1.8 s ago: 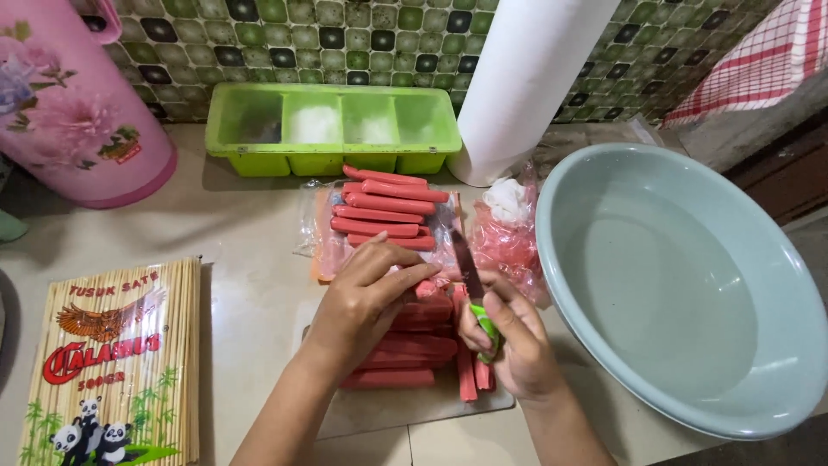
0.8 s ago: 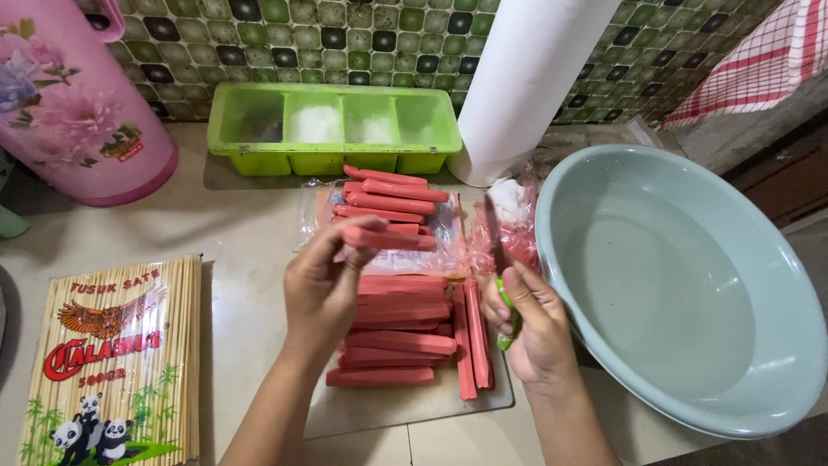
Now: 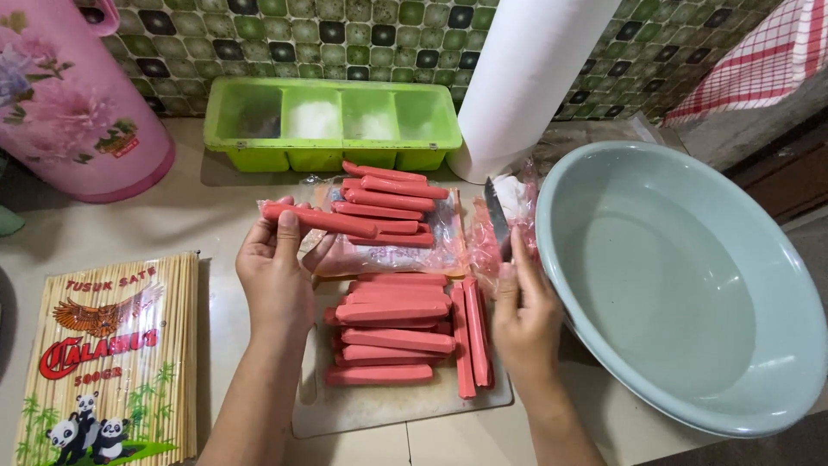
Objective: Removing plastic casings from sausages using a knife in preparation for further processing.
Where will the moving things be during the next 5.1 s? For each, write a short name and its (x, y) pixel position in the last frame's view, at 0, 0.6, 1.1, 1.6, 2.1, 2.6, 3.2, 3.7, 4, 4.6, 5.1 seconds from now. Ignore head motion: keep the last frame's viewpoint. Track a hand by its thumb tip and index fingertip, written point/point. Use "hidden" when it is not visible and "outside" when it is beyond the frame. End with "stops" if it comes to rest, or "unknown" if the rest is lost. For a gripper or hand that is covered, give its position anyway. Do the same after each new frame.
small knife with green handle: (502, 238) (498, 259) (479, 256) (451, 297) (449, 288) (452, 291) (490, 275) (453, 300) (450, 298) (457, 290) (466, 286)
red sausage: (320, 220) (322, 221) (345, 238) (389, 253) (381, 253) (384, 253) (422, 284) (418, 283) (417, 282) (419, 280) (399, 265)
left hand: (286, 213)/(292, 203) (292, 213)/(293, 203) (368, 252)/(344, 240) (395, 261)/(396, 235) (390, 256)/(394, 229) (389, 253)/(395, 235) (414, 283)/(434, 270) (416, 284)/(426, 268) (410, 280)/(420, 267) (421, 279)/(431, 267) (408, 269)/(410, 249)
right hand: (506, 269)/(516, 231) (496, 282)/(515, 254) (483, 279)/(486, 243) (458, 313)/(455, 269) (456, 306)/(459, 265) (460, 303)/(460, 266) (497, 295)/(489, 269) (467, 314)/(442, 272) (464, 314)/(442, 275) (465, 305)/(451, 263) (473, 294)/(465, 258)

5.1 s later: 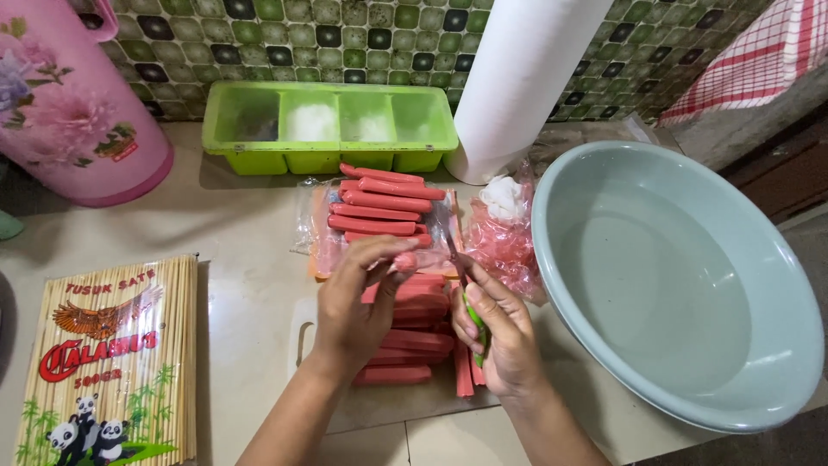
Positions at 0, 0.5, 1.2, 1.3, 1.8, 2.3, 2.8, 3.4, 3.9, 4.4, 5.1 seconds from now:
small knife with green handle: (463, 285) (498, 265) (490, 246) (493, 256) (477, 254) (448, 301) (453, 288) (466, 279) (508, 266) (516, 261) (493, 249)
red sausage: (396, 264) (317, 223) (304, 220) (307, 221) (285, 236) (408, 267) (421, 276) (392, 265) (326, 219) (311, 217) (307, 213)
strip of clear pink sausage casing: (435, 263) (437, 239) (481, 239) hidden hidden hidden hidden hidden hidden hidden hidden
strip of clear pink sausage casing: hidden hidden hidden hidden hidden hidden hidden (435, 265) (447, 236) (454, 234) (481, 249)
left hand: (405, 268)/(406, 248) (284, 221)/(271, 207) (269, 215)/(258, 203) (271, 216)/(258, 201) (275, 220)/(254, 186) (406, 274)/(415, 249) (413, 276)/(426, 259) (398, 268)/(404, 246) (279, 222)/(278, 206) (259, 220)/(260, 210) (255, 216)/(258, 207)
right hand: (470, 293)/(461, 257) (503, 275)/(495, 252) (488, 274)/(500, 238) (494, 280)/(503, 256) (483, 277)/(506, 243) (459, 317)/(444, 266) (462, 308)/(449, 262) (471, 290)/(461, 262) (512, 269)/(500, 275) (519, 266)/(505, 267) (494, 285)/(504, 253)

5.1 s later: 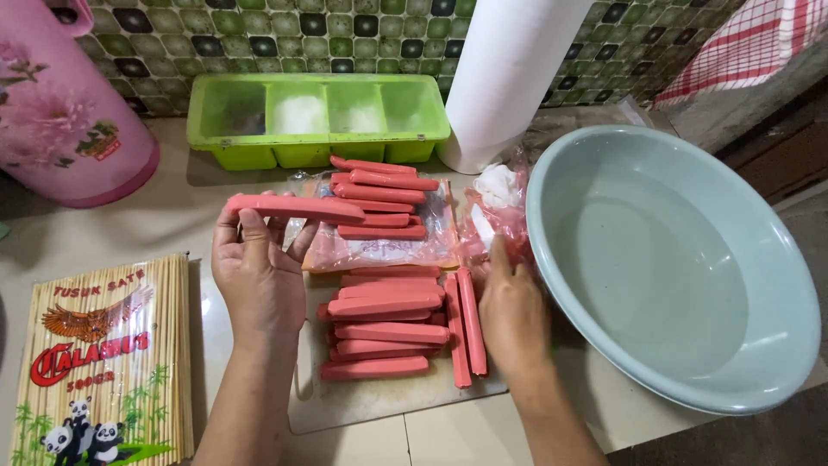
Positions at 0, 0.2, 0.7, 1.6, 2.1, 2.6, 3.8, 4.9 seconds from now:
small knife with green handle: (488, 238) (493, 249) (487, 243) (478, 272) (510, 304) (495, 296) (453, 262) (418, 283)
red sausage: (296, 207) (300, 208) (300, 210) (408, 268) (481, 289) (464, 311) stops
red sausage: (371, 219) (371, 219) (371, 219) (371, 219) (371, 219) (371, 219) (354, 233) (358, 265)
left hand: (242, 211)/(245, 202) (246, 212)/(249, 202) (248, 212)/(249, 203) (381, 267)/(367, 244) (348, 232)/(348, 210) (344, 223)/(348, 215) (360, 237)/(352, 211) (379, 270)/(363, 250)
right hand: (490, 274)/(499, 242) (492, 270)/(521, 239) (491, 264)/(510, 226) (446, 288)/(450, 263) (494, 330)/(497, 307) (486, 317)/(495, 310) (456, 282)/(449, 254) (442, 300)/(427, 268)

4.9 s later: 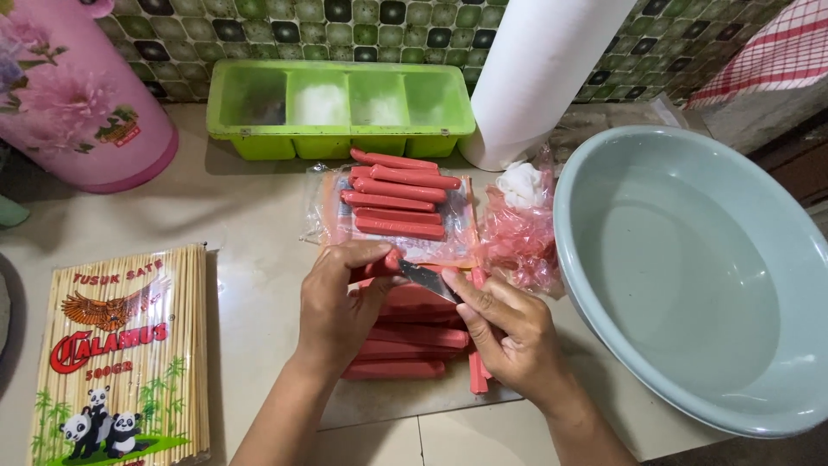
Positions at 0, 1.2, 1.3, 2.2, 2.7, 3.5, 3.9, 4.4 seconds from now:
left hand: (398, 271)/(383, 251) (386, 264)/(381, 243) (382, 262)/(382, 243) (402, 272)/(402, 254) (379, 261)/(381, 247) (387, 265)/(384, 252) (380, 261)/(379, 245) (379, 269)/(397, 253)
right hand: (464, 306)/(449, 272) (460, 312)/(450, 275) (459, 313)/(446, 280) (472, 308)/(462, 271) (454, 311)/(440, 279) stops

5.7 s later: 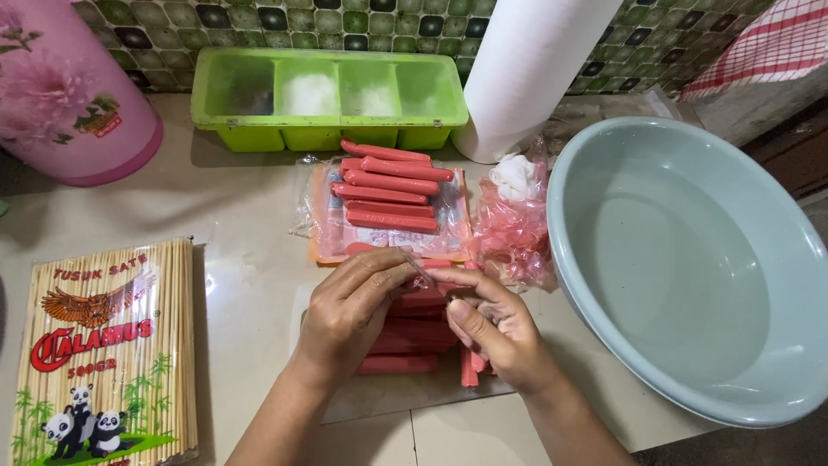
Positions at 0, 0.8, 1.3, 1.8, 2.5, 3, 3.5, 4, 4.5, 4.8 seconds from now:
small knife with green handle: (445, 293) (440, 276) (471, 291) (529, 253) (544, 242) (510, 227) (497, 227) (450, 288) (438, 289) (427, 296)
red sausage: (411, 281) (420, 282) (400, 278) (342, 236) (320, 227) (322, 230) (328, 222) (379, 258) (364, 264) (369, 273)
strip of clear pink sausage casing: hidden (434, 276) (439, 267) (463, 234) (516, 238) hidden hidden hidden hidden hidden
left hand: (399, 274)/(412, 267) (408, 280)/(420, 268) (391, 273)/(410, 258) (304, 234)/(301, 215) (275, 224)/(273, 210) (277, 223)/(277, 210) (286, 224)/(280, 219) (335, 242)/(339, 206) (374, 272)/(369, 243) (375, 266)/(376, 250)
right hand: (453, 305)/(429, 271) (461, 296)/(441, 261) (472, 288)/(455, 249) (531, 263)/(521, 241) (530, 257)/(557, 209) (511, 275)/(515, 232) (505, 262)/(521, 219) (427, 325)/(435, 269) (462, 316)/(450, 262) (452, 322)/(443, 270)

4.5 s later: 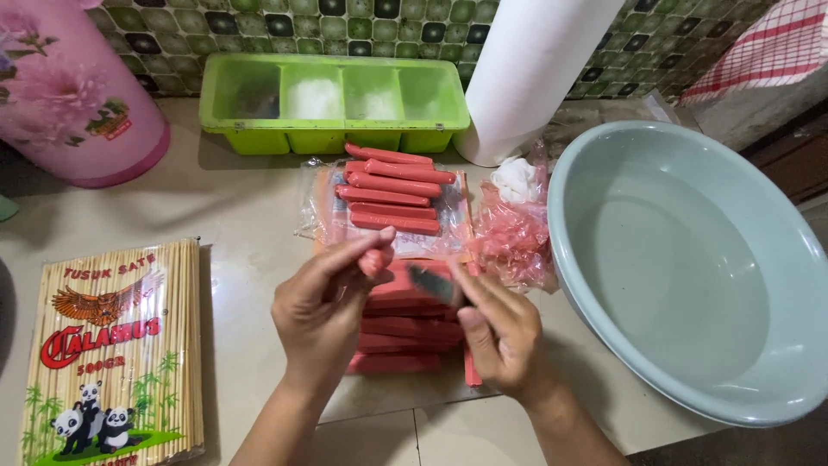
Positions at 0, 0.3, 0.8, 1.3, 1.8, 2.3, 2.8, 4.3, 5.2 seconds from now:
small knife with green handle: (442, 289) (432, 295) (430, 292) (434, 285) (493, 270) (466, 312) (449, 293) (510, 261) (509, 231)
red sausage: (371, 263) (376, 271) (378, 269) (391, 274) (414, 283) (420, 285) (419, 285) (351, 239) (321, 223)
strip of clear pink sausage casing: hidden hidden hidden hidden hidden hidden (431, 282) (448, 238) (490, 246)
left hand: (381, 270)/(376, 242) (381, 265)/(384, 249) (382, 262)/(387, 247) (391, 269)/(397, 252) (394, 274)/(422, 260) (388, 281)/(429, 264) (404, 282)/(421, 270) (331, 247)/(317, 225) (278, 222)/(266, 206)
right hand: (466, 314)/(454, 262) (457, 320)/(448, 269) (455, 315)/(446, 267) (456, 310)/(451, 265) (501, 287)/(470, 254) (473, 317)/(444, 271) (465, 311)/(440, 273) (518, 273)/(522, 234) (513, 272)/(519, 236)

